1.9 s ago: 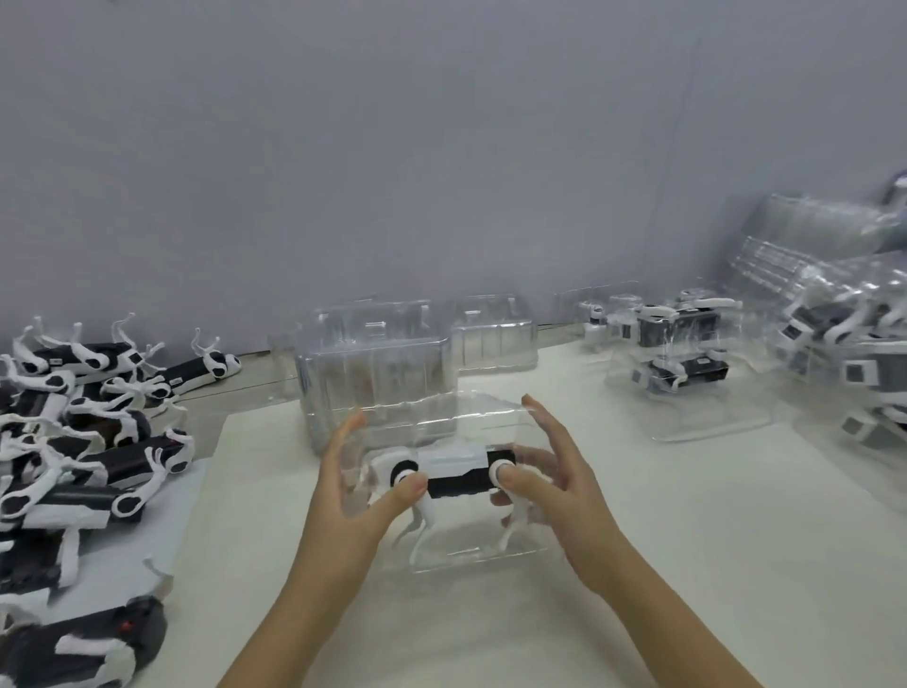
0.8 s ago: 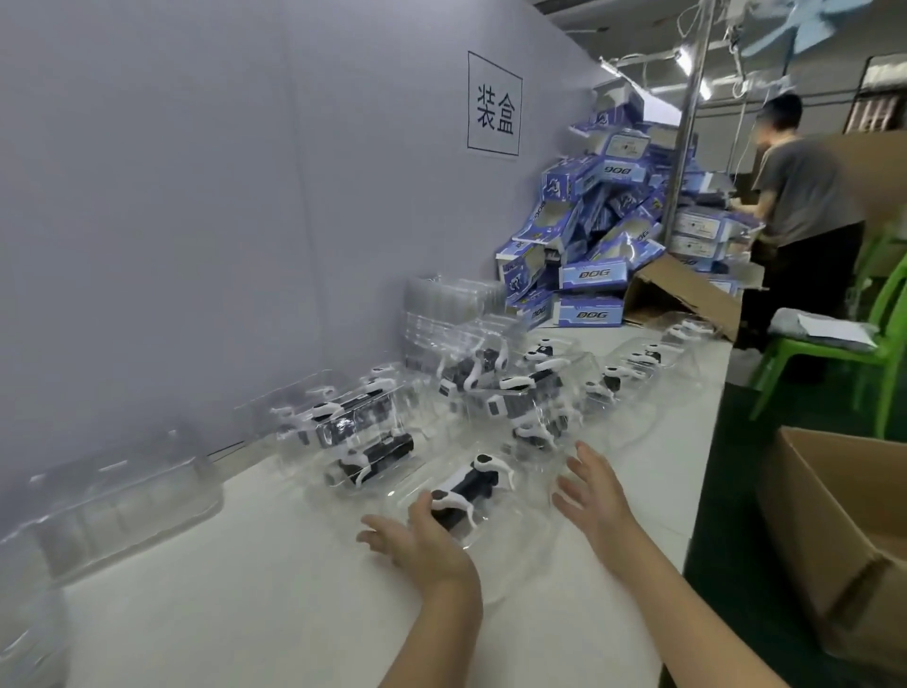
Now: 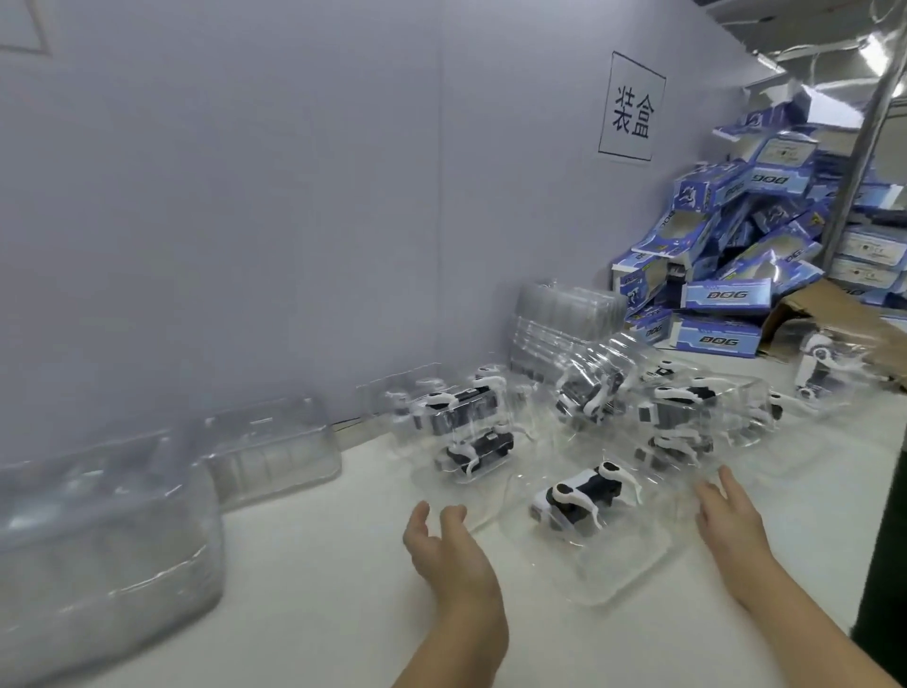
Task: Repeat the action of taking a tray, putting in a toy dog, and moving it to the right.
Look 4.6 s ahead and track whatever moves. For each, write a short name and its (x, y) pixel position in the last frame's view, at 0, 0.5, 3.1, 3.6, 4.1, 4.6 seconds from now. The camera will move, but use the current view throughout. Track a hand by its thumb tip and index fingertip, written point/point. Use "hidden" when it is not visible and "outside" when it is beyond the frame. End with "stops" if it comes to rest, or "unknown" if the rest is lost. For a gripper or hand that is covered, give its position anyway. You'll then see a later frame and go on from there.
black-and-white toy dog: hidden hidden hidden (51, 627) (318, 544) (283, 567)
left hand: (451, 511)/(419, 501) outside unknown
right hand: (697, 484)/(722, 465) (489, 470)/(509, 442) unknown

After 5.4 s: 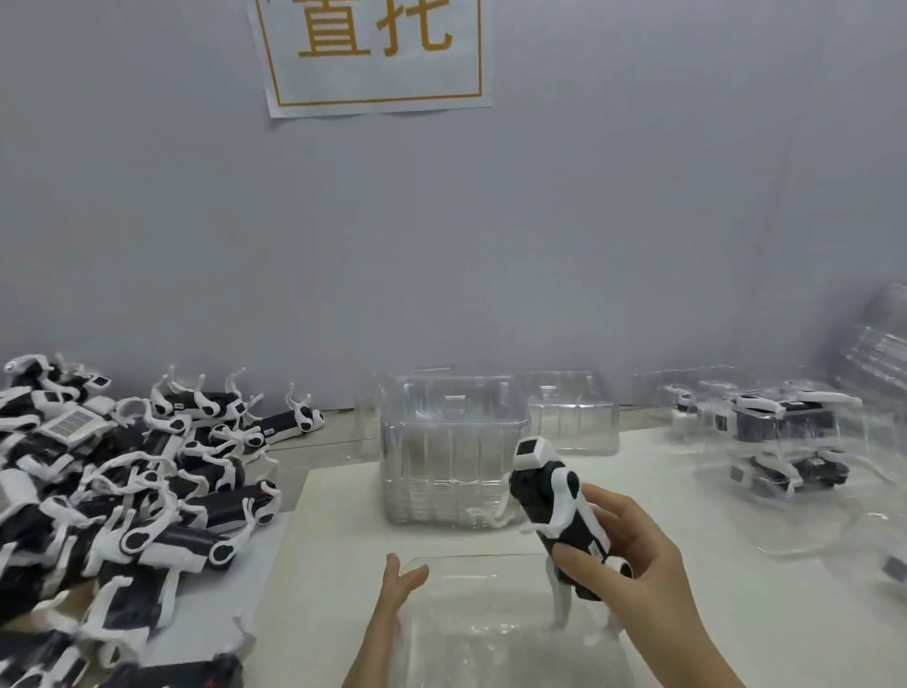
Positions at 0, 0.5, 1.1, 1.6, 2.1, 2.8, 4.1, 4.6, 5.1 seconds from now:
black-and-white toy dog: (564, 518) (505, 512) (595, 433) (516, 488) (471, 587) (473, 612) (456, 516) hidden hidden
clear plastic tray: (503, 624) (454, 579) (456, 538) (480, 610) (479, 622) (476, 630) (450, 539) hidden hidden
left hand: (472, 645)/(430, 552) (377, 568)/(393, 557) (416, 644)/(417, 461) (419, 607)/(413, 562) (409, 606)/(399, 543) (432, 687)/(387, 527) (442, 555)/(358, 433) unknown
right hand: (543, 569)/(560, 504) (501, 565)/(499, 490) (603, 470)/(603, 424) (515, 526)/(511, 455) (473, 591)/(436, 550) (472, 624)/(438, 585) (513, 529)/(525, 438) unknown

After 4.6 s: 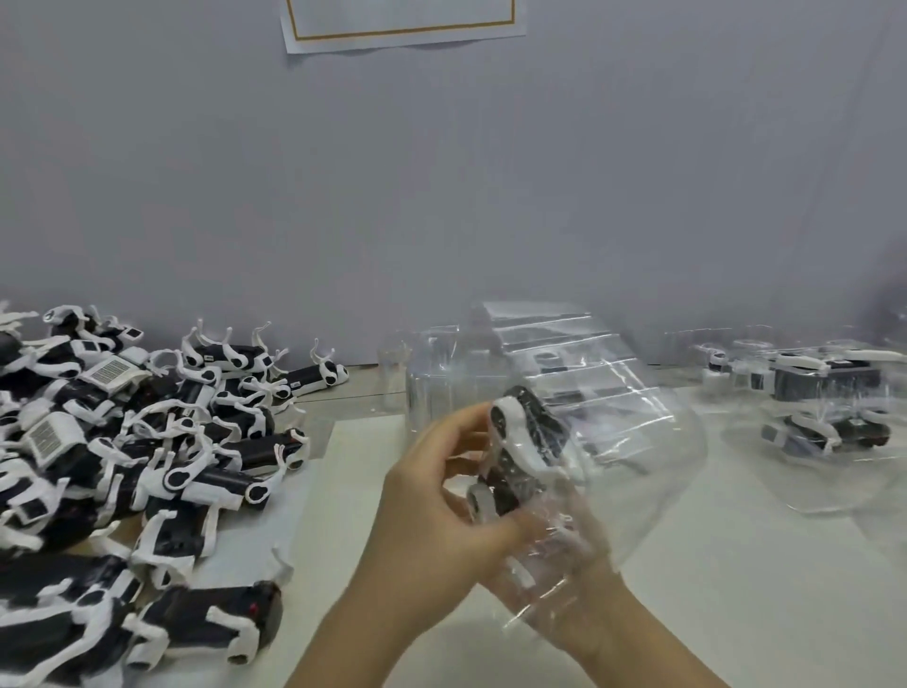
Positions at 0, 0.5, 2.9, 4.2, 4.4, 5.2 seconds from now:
black-and-white toy dog: hidden hidden (527, 465) (851, 544) outside outside
clear plastic tray: hidden hidden (562, 487) (852, 560) (902, 572) outside

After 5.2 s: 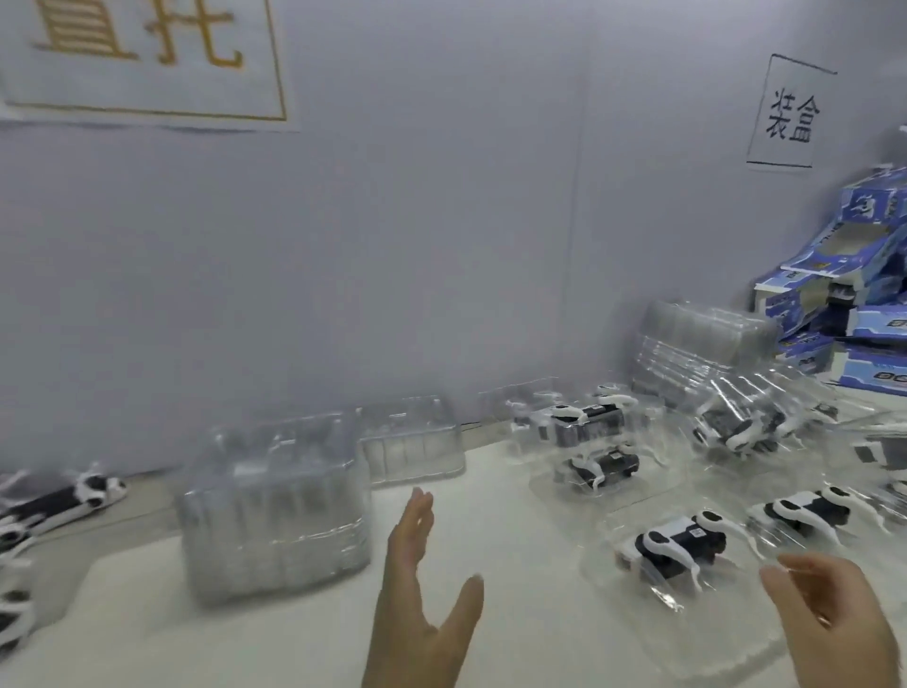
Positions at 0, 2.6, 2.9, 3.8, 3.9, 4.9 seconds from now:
black-and-white toy dog: hidden hidden hidden (271, 529) (277, 531) (189, 520)

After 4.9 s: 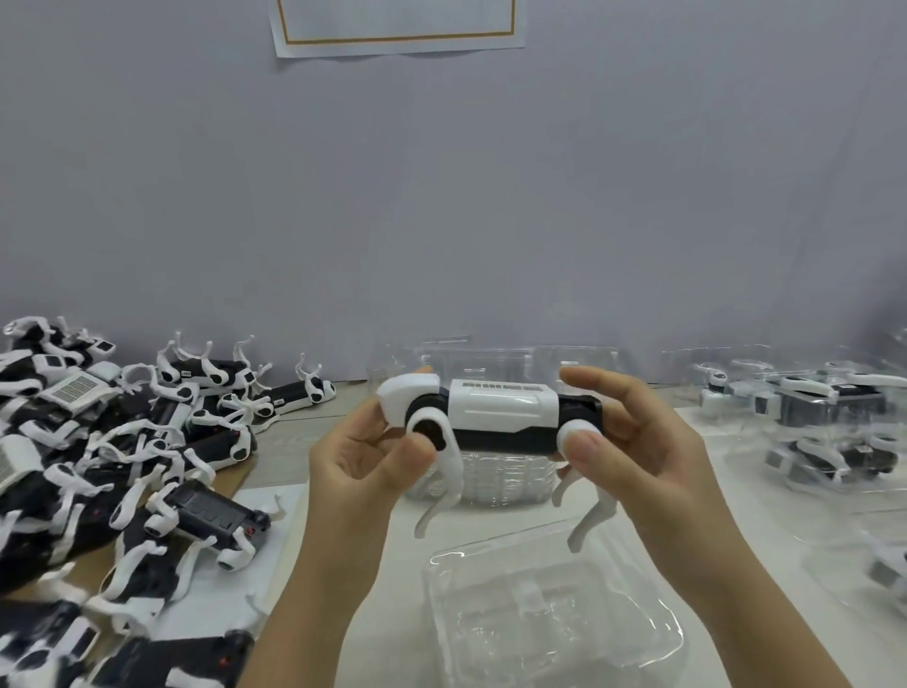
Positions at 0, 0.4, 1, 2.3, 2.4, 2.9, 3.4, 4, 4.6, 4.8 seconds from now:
black-and-white toy dog: (496, 418) (491, 425) (500, 420) (556, 494) (543, 517) (540, 576) (538, 582) (516, 517) (638, 488) (646, 496)
clear plastic tray: (550, 607) (550, 607) (550, 607) (550, 637) (551, 651) (558, 636) (551, 625) (518, 536) (665, 506) (708, 517)
left hand: (433, 447)/(447, 383) (414, 423)/(434, 405) (481, 456)/(466, 341) outside/(485, 627) outside/(497, 590) (506, 668)/(472, 516) (508, 668)/(469, 507) (492, 550)/(415, 449) (538, 494)/(539, 434) (666, 569)/(639, 480)
right hand: (576, 457)/(560, 378) (578, 413)/(499, 463) (536, 419)/(469, 432) (555, 550)/(559, 464) (544, 567)/(537, 499) (544, 608)/(508, 557) (544, 581)/(513, 533) (570, 533)/(616, 440) (636, 537)/(541, 538) (619, 551)/(556, 549)

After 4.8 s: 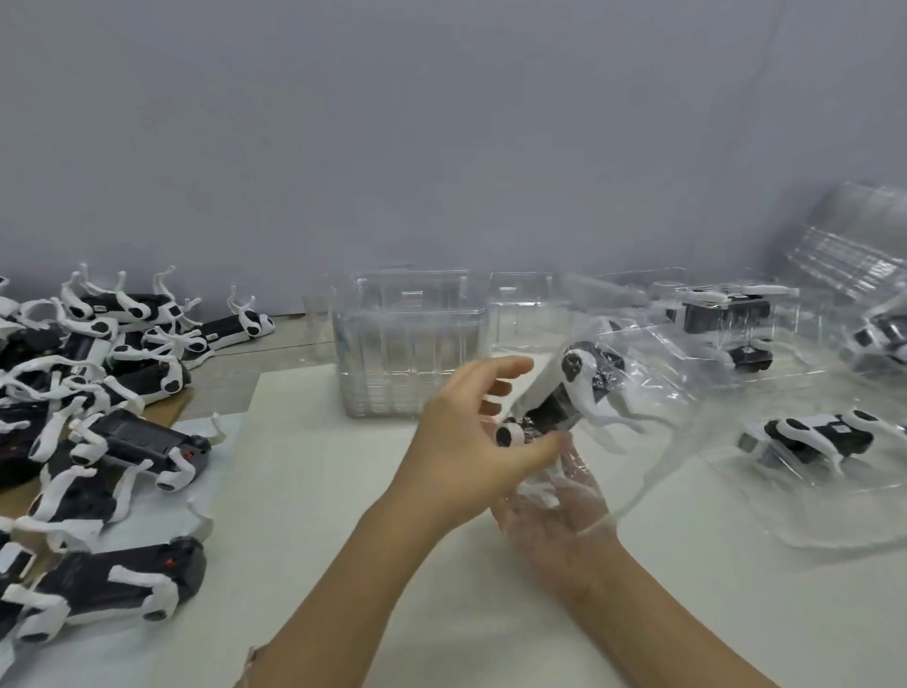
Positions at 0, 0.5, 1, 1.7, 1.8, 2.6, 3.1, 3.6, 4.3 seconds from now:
black-and-white toy dog: (564, 394) (515, 394) (496, 418) (837, 380) (846, 392) (898, 372) (898, 372) hidden hidden
clear plastic tray: (612, 404) (498, 401) (495, 435) (838, 402) (844, 411) (892, 399) (892, 399) hidden hidden
left hand: (566, 437)/(545, 363) (436, 415)/(446, 370) (470, 410)/(426, 336) (846, 352)/(777, 355) (878, 364)/(795, 351) outside/(759, 397) (742, 339)/(706, 350) (405, 362)/(310, 311) (385, 376)/(331, 338)
right hand: (533, 434)/(483, 442) (562, 394)/(528, 382) (549, 413)/(579, 348) outside outside outside outside (567, 372)/(592, 328) (408, 320)/(412, 300)

